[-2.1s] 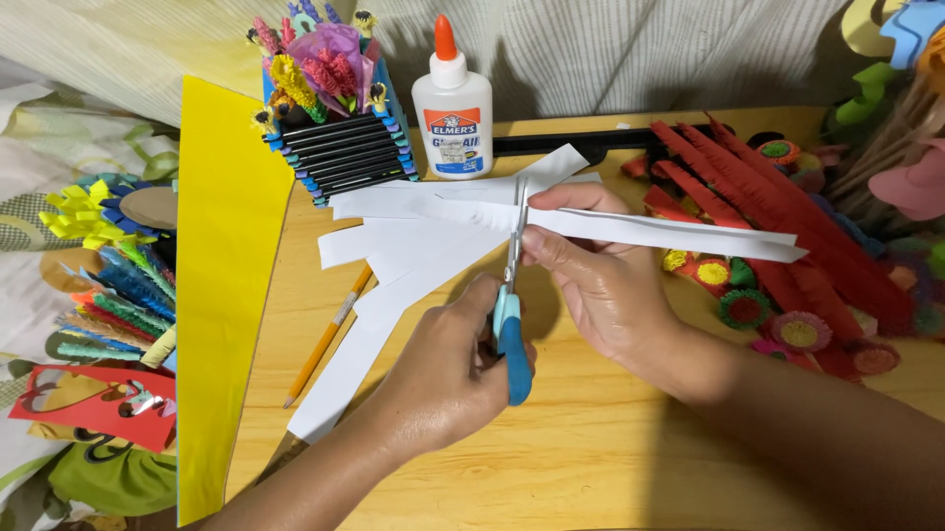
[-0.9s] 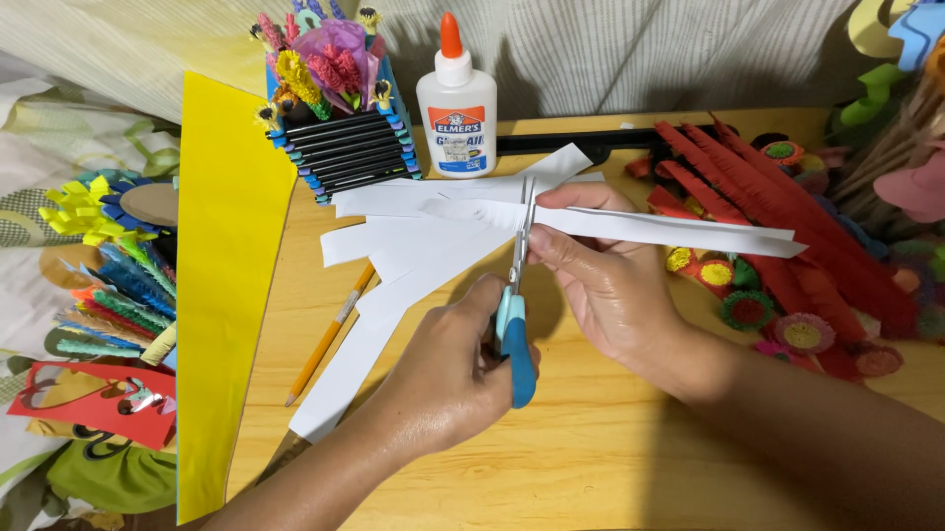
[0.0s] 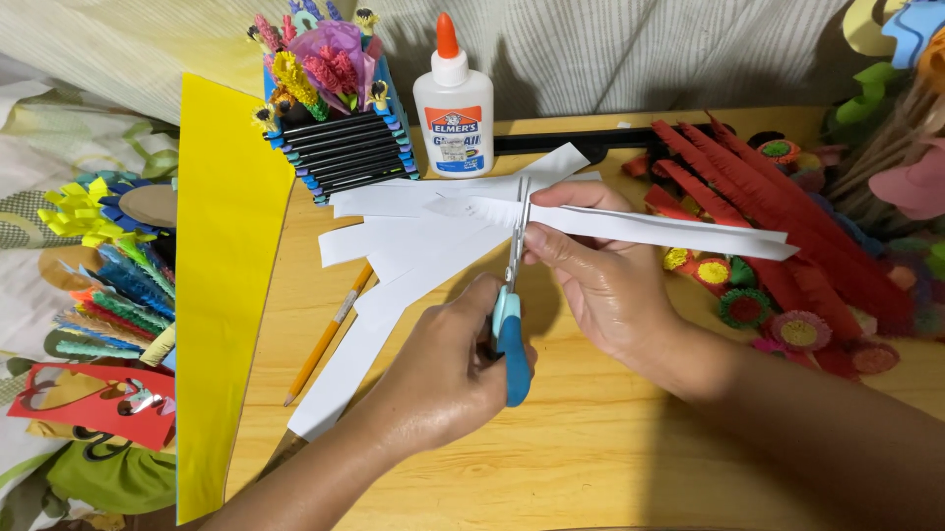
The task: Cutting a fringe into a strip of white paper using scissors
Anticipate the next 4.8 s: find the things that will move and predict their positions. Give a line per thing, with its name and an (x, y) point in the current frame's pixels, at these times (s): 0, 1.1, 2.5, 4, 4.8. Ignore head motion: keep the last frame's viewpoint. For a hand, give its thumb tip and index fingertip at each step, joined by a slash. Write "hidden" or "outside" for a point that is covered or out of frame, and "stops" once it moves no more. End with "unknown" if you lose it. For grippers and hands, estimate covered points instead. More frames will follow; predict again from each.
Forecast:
left hand: (525, 349)/(504, 337) (508, 342)/(495, 339) (518, 348)/(500, 339) (508, 350)/(505, 339) (519, 348)/(499, 338)

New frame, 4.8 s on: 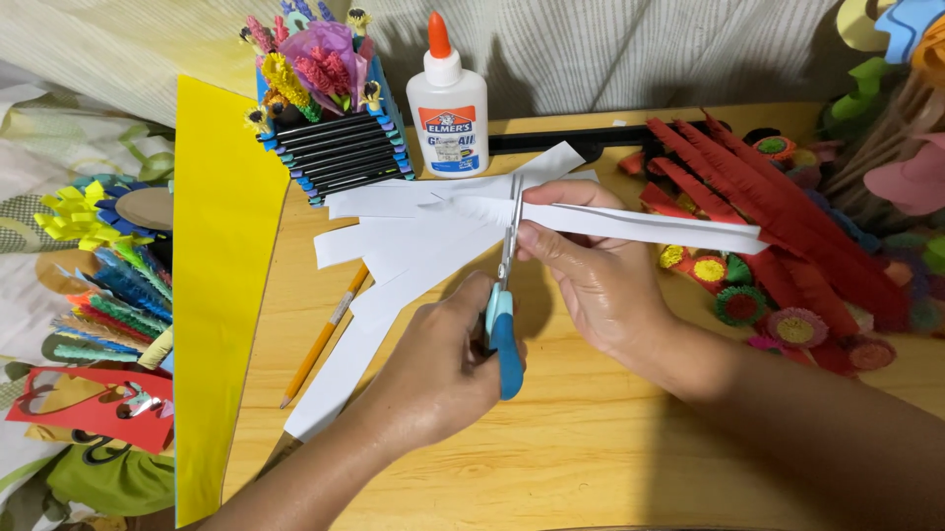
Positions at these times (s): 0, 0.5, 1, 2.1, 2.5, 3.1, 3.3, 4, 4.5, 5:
left hand: (514, 347)/(493, 337) (500, 348)/(489, 341) (505, 343)/(492, 336) (517, 348)/(498, 332) (507, 350)/(498, 332) (507, 349)/(501, 337) (505, 348)/(494, 337) (508, 347)/(502, 337) (503, 344)/(499, 332) (506, 354)/(508, 352)

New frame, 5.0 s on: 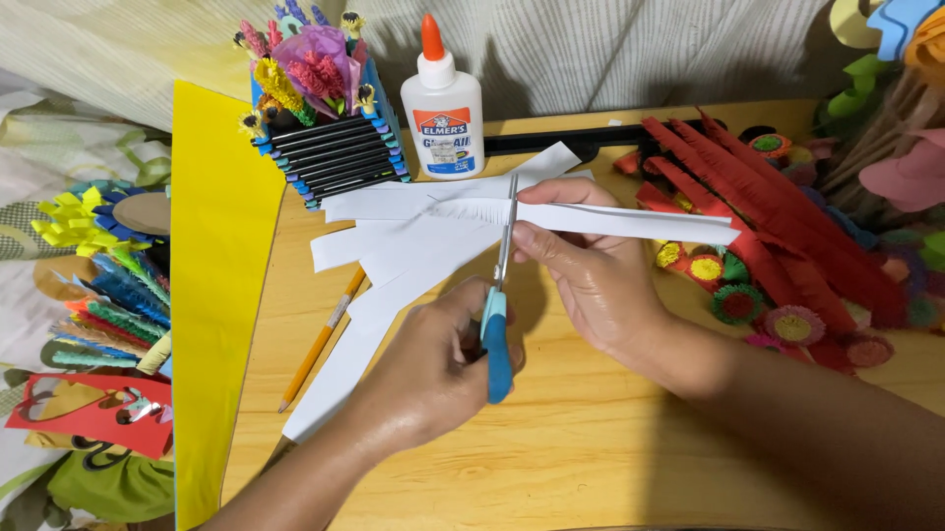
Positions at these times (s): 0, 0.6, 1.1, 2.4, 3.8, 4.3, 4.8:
blue-handled scissors: (498, 285) (496, 360) stops
folded white paper strip with fringe: (570, 218) (565, 212) (525, 247) (526, 245) (539, 247) stops
left hand: (503, 355)/(506, 352) (446, 413)/(455, 371) (458, 266)/(460, 268) (460, 269)/(473, 275) (457, 274)/(473, 287) stops
right hand: (520, 234)/(528, 203) (536, 219)/(534, 204) (502, 264)/(491, 247) (486, 275)/(484, 254) (487, 287)/(484, 252) (482, 290)/(484, 253) (479, 299)/(480, 255)

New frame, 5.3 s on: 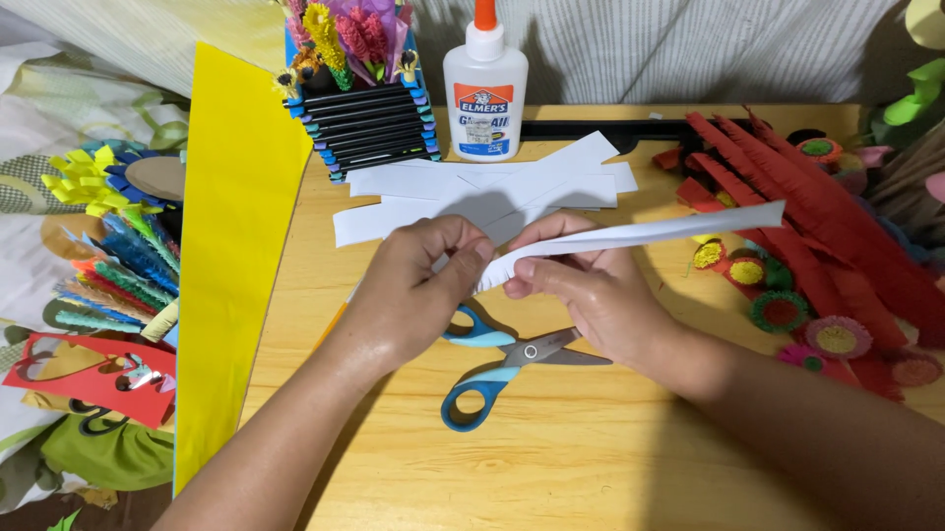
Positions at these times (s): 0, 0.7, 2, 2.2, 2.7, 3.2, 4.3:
folded white paper strip with fringe: (583, 242) (585, 243) (598, 260) (598, 261) (594, 265) (591, 257) (572, 214)
left hand: (475, 257)/(489, 272) (487, 273)/(496, 279) (489, 273)/(497, 283) (483, 268)/(500, 278) (492, 276)/(502, 283) (481, 264)/(489, 273) (505, 366)/(495, 340)
right hand: (519, 268)/(516, 246) (516, 276)/(511, 237) (512, 279)/(507, 232) (516, 266)/(513, 240) (502, 285)/(507, 239) (522, 253)/(512, 251) (565, 213)/(559, 203)

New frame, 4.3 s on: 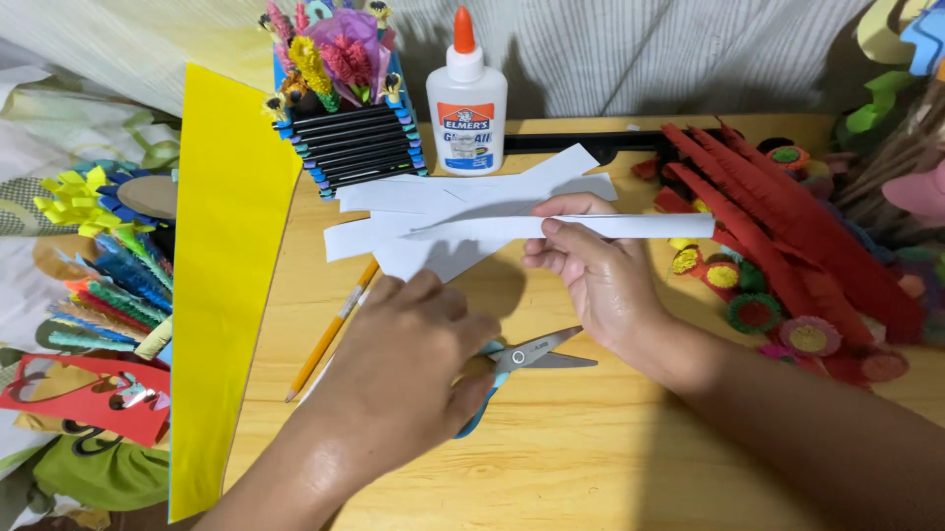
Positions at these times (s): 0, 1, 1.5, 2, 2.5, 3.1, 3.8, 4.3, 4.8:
blue-handled scissors: (509, 358) (522, 294) (518, 280) (519, 271) (522, 273) stops
folded white paper strip with fringe: (554, 226) (594, 174) (594, 168) (587, 213) (580, 216) (576, 217) (575, 217) (576, 215) (582, 212)
left hand: (491, 374)/(481, 349) (538, 380)/(492, 345) (509, 351)/(506, 324) (530, 341)/(520, 300) (525, 348)/(511, 321) (518, 350)/(515, 321) (520, 352)/(527, 321) stops
right hand: (547, 225)/(541, 215) (588, 176)/(592, 160) (604, 173)/(602, 156) (554, 222)/(569, 201) stops

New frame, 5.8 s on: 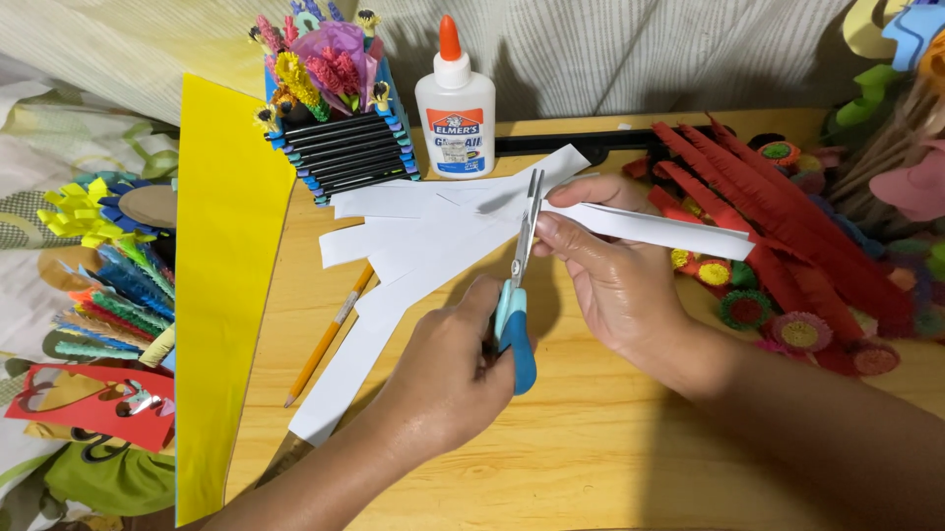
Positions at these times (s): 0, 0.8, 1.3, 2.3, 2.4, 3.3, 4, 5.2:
left hand: (507, 346)/(507, 332) (514, 349)/(518, 331) (515, 344)/(504, 334) (507, 347)/(502, 331) (512, 346)/(502, 333) (512, 346)/(499, 338) (534, 349)/(507, 339) (529, 347)/(508, 332)

